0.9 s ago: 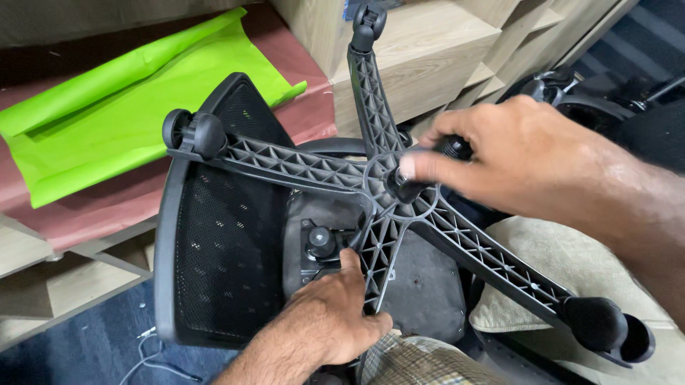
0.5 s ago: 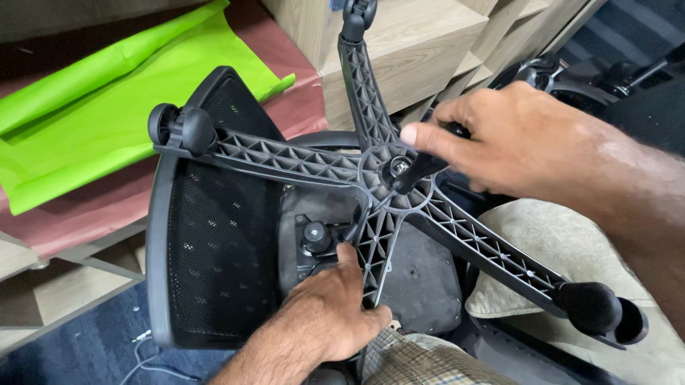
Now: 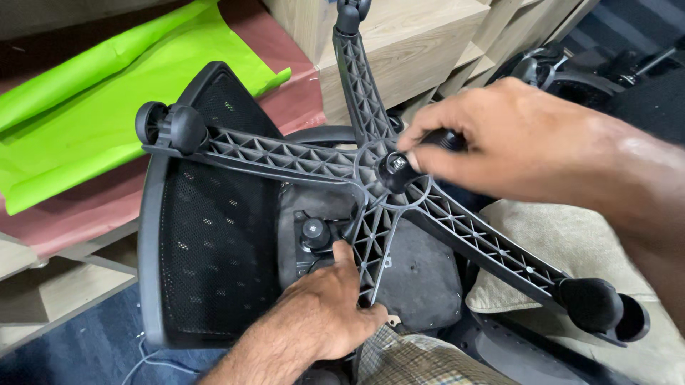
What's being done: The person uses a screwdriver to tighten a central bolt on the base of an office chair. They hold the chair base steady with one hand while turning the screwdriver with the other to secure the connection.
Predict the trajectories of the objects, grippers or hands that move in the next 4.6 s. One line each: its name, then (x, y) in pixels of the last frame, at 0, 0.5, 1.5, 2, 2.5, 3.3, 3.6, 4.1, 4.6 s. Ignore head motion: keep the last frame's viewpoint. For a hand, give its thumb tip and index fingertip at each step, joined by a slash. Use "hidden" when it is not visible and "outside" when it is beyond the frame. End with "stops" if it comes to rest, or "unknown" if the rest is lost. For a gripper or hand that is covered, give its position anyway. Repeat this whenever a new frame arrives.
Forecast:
black-handled screwdriver: (417, 167) (439, 157) (418, 162) (433, 157) (419, 147) (422, 157) (436, 154) (465, 148) (477, 143)
right hand: (427, 169)/(416, 144) (425, 180)/(391, 140) (433, 149)/(441, 134) (429, 177)/(394, 133) (423, 153)/(410, 119) (420, 183)/(407, 124) (430, 167)/(412, 145) (474, 167)/(456, 142) (495, 154)/(480, 137)

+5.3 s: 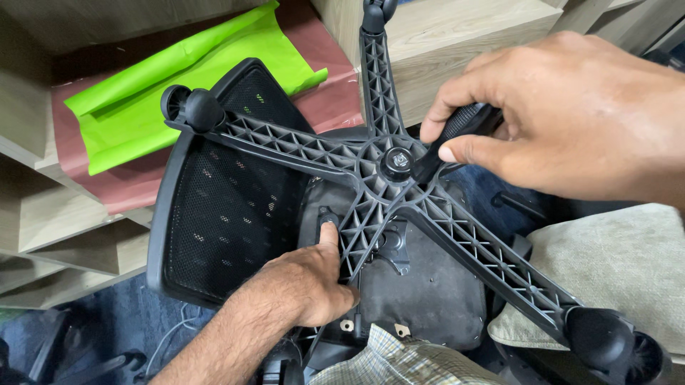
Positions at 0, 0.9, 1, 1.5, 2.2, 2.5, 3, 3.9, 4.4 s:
black-handled screwdriver: (443, 145) (417, 163) (420, 152) (422, 164) (430, 144) (424, 156) (426, 160) (449, 134) (433, 107)
left hand: (344, 295)/(318, 225) (346, 299)/(320, 224) (345, 299)/(317, 223) (346, 296)/(320, 224) (346, 298)/(317, 229) (348, 299)/(317, 224) (349, 295)/(320, 223) (345, 296)/(321, 224) (433, 287)/(356, 216)
right hand: (456, 159)/(444, 140) (408, 175)/(386, 142) (408, 173)/(399, 127) (416, 147)/(444, 127) (412, 162)/(415, 120) (432, 162)/(425, 138) (429, 160)/(452, 129) (478, 148)/(459, 123) (468, 92)/(473, 88)

